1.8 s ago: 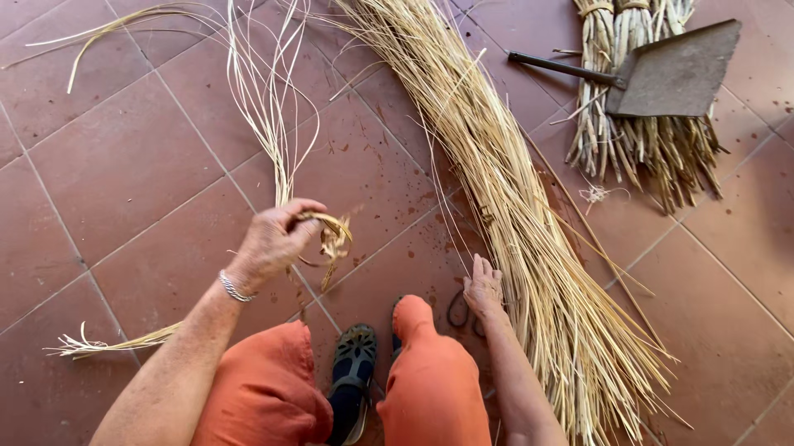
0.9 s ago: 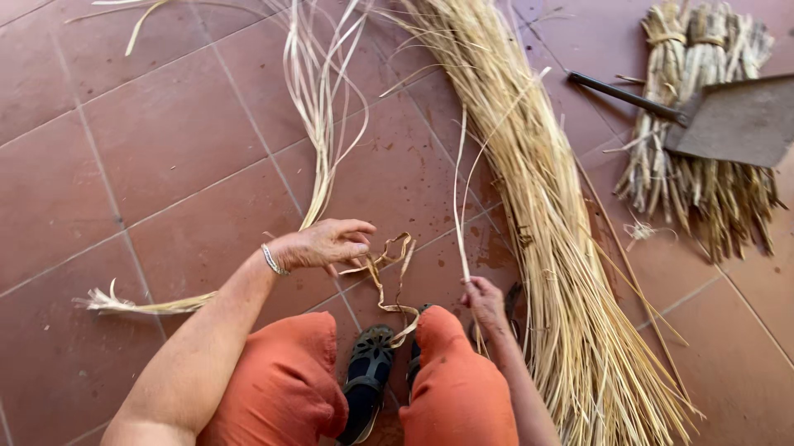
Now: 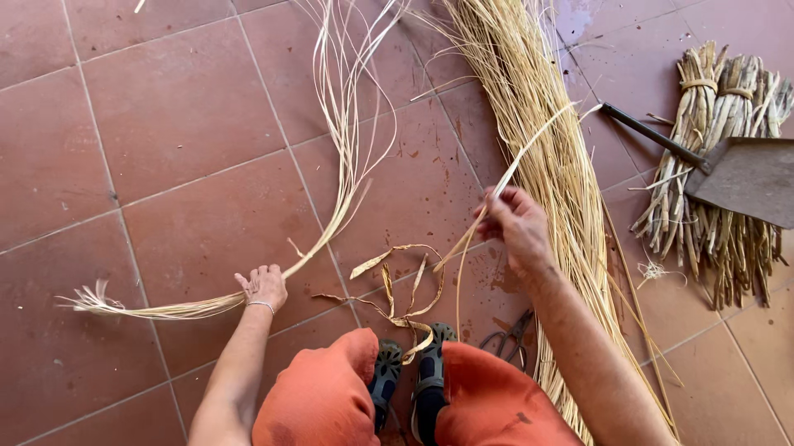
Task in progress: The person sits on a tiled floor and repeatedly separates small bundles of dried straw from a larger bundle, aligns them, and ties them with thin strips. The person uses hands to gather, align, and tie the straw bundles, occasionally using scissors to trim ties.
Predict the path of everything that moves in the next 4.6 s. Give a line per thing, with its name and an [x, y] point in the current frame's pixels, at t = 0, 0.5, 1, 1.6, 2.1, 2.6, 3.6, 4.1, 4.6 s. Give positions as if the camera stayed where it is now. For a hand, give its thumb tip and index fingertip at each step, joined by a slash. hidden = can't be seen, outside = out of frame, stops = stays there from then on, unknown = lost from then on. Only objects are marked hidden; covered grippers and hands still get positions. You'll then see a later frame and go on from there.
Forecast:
thin tied bundle of pale curling straw: [325, 238] [251, 181] [271, 281] [289, 291] [207, 289] [166, 246] [304, 262] outside hidden
long loose pale straw strips: [509, 176] [396, 187] [386, 232] [360, 232] [356, 223] [322, 241] [299, 289] [237, 94] hidden
left hand: [283, 273]/[276, 265] [259, 214]/[258, 204] [281, 304]/[276, 304] [286, 319]/[286, 317] [211, 335]/[213, 328] [171, 293]/[175, 290] [265, 326]/[260, 304] [4, 268]/[16, 279] [110, 259]/[111, 267]
right hand: [495, 196]/[492, 195] [368, 209]/[367, 218] [364, 255]/[365, 259] [363, 249]/[354, 242] [368, 226]/[366, 201] [284, 279]/[282, 272] outside [221, 404]/[206, 381] [717, 358]/[710, 348]

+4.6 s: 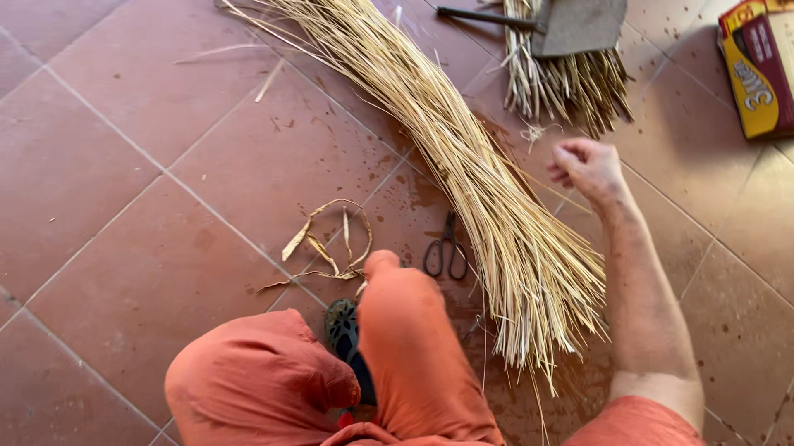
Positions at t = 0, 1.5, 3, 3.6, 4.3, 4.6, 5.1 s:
small bundle of straight golden straw: hidden [402, 190] [281, 129] [270, 95] [359, 168] [367, 156] [367, 160]
left hand: [10, 325]/[18, 334] [317, 203]/[317, 197] [293, 129]/[296, 123] [291, 148]/[290, 149] [352, 253]/[346, 234] [341, 239]/[344, 230] [331, 237]/[347, 240]
right hand: [555, 151]/[551, 148] [430, 234]/[433, 227] [336, 208]/[333, 185] [314, 211]/[321, 188] [351, 223]/[343, 207] [375, 184]/[366, 180] [373, 218]/[368, 219]

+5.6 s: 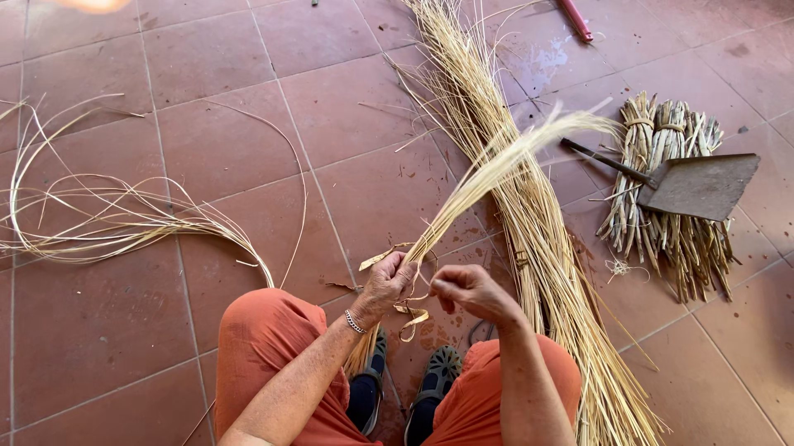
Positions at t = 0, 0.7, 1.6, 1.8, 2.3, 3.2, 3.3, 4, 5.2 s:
small bundle of straight golden straw: [453, 208] [445, 202] [469, 193] [464, 190] [432, 179] [406, 173] [403, 172] [419, 182] [431, 185]
wisp of short golden straw strands: hidden hidden hidden hidden hidden hidden hidden [335, 157] [294, 159]
left hand: [416, 264]/[420, 267] [413, 258]/[418, 260] [416, 268]/[421, 257] [423, 283]/[427, 251] [409, 176]/[397, 162] [383, 169]/[376, 156] [390, 176]/[385, 165] [356, 160]/[360, 165] [306, 154]/[316, 158]
right hand: [435, 285]/[432, 295] [453, 244]/[452, 248] [432, 227]/[431, 217] [438, 230]/[428, 224] [420, 247]/[414, 244] [408, 252]/[400, 245] [406, 250]/[398, 245] [420, 233]/[409, 228] [423, 231]/[423, 222]

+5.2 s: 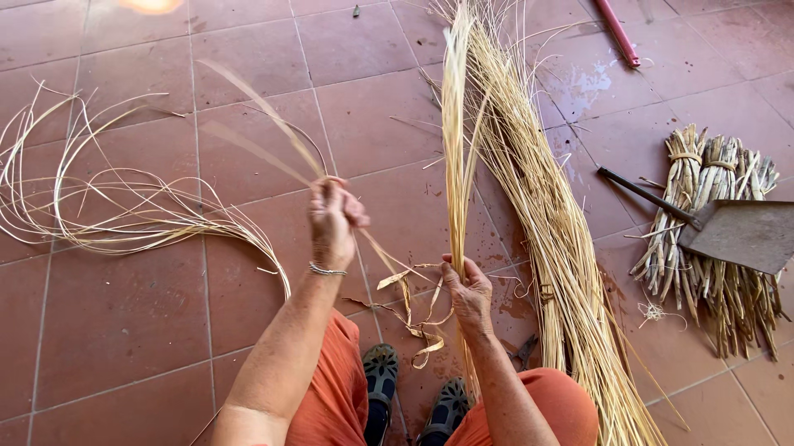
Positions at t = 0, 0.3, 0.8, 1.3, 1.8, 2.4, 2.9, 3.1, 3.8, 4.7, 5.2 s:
small bundle of straight golden straw: [458, 217] [448, 211] [411, 198] [431, 204] [406, 206] [421, 204] [417, 204] [415, 203] [393, 197] [449, 209] [414, 190]
wisp of short golden straw strands: [320, 183] [347, 168] [337, 165] [328, 158] [350, 170] [340, 167] [367, 177] [369, 182] [406, 186] [185, 176] [338, 127]
left hand: [332, 180]/[342, 184] [381, 186]/[372, 177] [392, 173]/[391, 173] [384, 179]/[372, 164] [394, 188]/[390, 187] [386, 188]/[379, 185] [400, 202]/[395, 205] [403, 195]/[399, 202] [434, 203]/[438, 201] [217, 167]/[237, 166] [386, 126]/[389, 129]
right hand: [445, 264]/[445, 254] [438, 267]/[439, 254] [434, 274]/[432, 264] [442, 269]/[434, 264] [426, 280]/[425, 269] [438, 271]/[436, 260] [435, 273]/[436, 260] [433, 272]/[434, 260] [421, 278]/[421, 266] [452, 261]/[449, 254] [435, 268]/[439, 253]

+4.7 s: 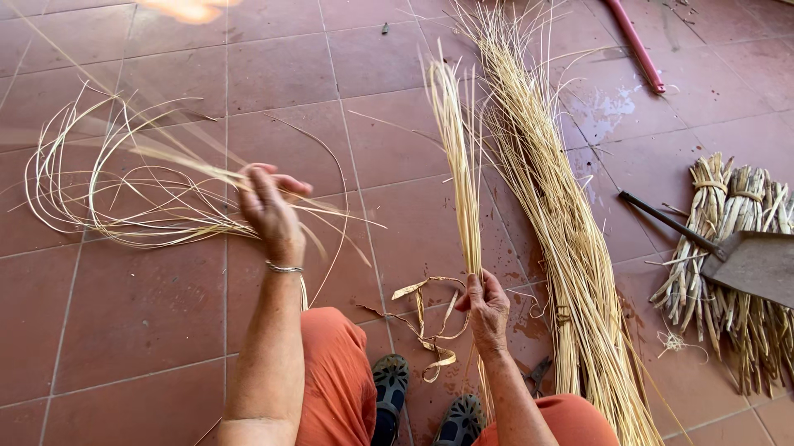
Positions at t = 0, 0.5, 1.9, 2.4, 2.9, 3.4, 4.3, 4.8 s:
small bundle of straight golden straw: [470, 225] [438, 204] [471, 220] [519, 180] [525, 231] [525, 240] [450, 189] [431, 186]
wisp of short golden straw strands: [236, 180] [383, 142] [231, 93] outside outside [68, 407] [114, 362] [114, 362]
left hand: [255, 172]/[273, 172] [416, 141]/[418, 144] [225, 52]/[240, 68] outside [72, 315]/[72, 311] [143, 374]/[108, 344] [457, 192]/[450, 181] [423, 182]/[434, 169]
right hand: [471, 277]/[468, 270] [454, 283]/[458, 269] [477, 270]/[481, 262] [512, 233]/[512, 234] [532, 231]/[525, 222] [533, 192]/[524, 196] [459, 242]/[464, 240] [447, 261]/[451, 257]

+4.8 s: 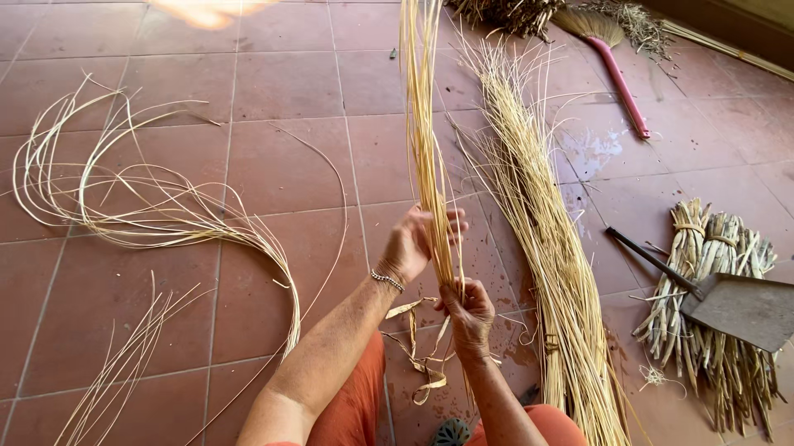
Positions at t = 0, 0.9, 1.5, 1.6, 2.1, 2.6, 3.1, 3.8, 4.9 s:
small bundle of straight golden straw: [435, 217] [435, 207] [430, 211] [432, 210] [435, 211] [416, 214] [477, 233] [484, 240] [490, 245]
left hand: [430, 213]/[440, 201] [409, 191]/[418, 193] [426, 208]/[420, 202] [426, 206]/[422, 203] [423, 205]/[425, 201] [422, 205]/[424, 203] [461, 263]/[465, 260] [467, 269]/[468, 275] [469, 283]/[469, 283]
right hand: [445, 289]/[449, 286] [468, 290]/[459, 284] [460, 287]/[455, 283] [466, 287]/[457, 282] [468, 287]/[462, 279] [444, 296]/[445, 275] [521, 256]/[523, 240] [529, 265]/[529, 261] [541, 265]/[588, 257]

